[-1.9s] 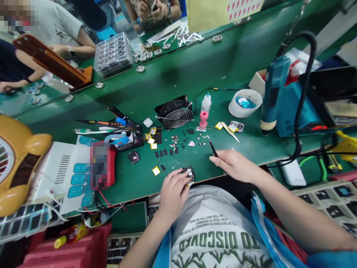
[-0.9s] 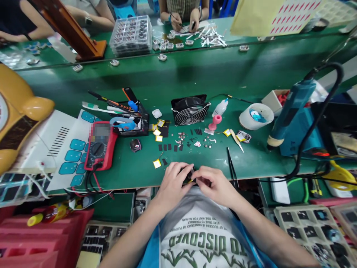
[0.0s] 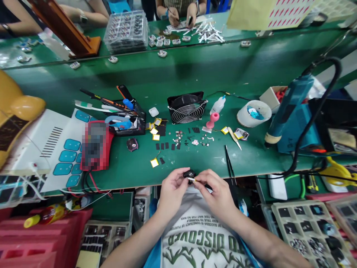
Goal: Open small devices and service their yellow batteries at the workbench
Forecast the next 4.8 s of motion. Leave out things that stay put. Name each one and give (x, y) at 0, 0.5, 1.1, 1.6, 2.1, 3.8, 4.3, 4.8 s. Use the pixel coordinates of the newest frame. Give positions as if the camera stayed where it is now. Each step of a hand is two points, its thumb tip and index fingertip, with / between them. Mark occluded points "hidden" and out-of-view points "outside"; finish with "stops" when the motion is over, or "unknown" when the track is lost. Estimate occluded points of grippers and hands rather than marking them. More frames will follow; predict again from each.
small black device with yellow battery: (190, 176) (191, 177) (193, 180) (194, 184) (192, 180) hidden hidden (197, 209)
right hand: (196, 180)/(195, 182) (195, 177)/(195, 182) (197, 184)/(195, 179) (197, 189)/(196, 183) (194, 182)/(195, 180) unknown

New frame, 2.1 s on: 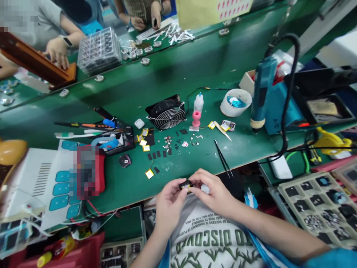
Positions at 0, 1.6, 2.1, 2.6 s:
small black device with yellow battery: (186, 185) hidden hidden (202, 211)

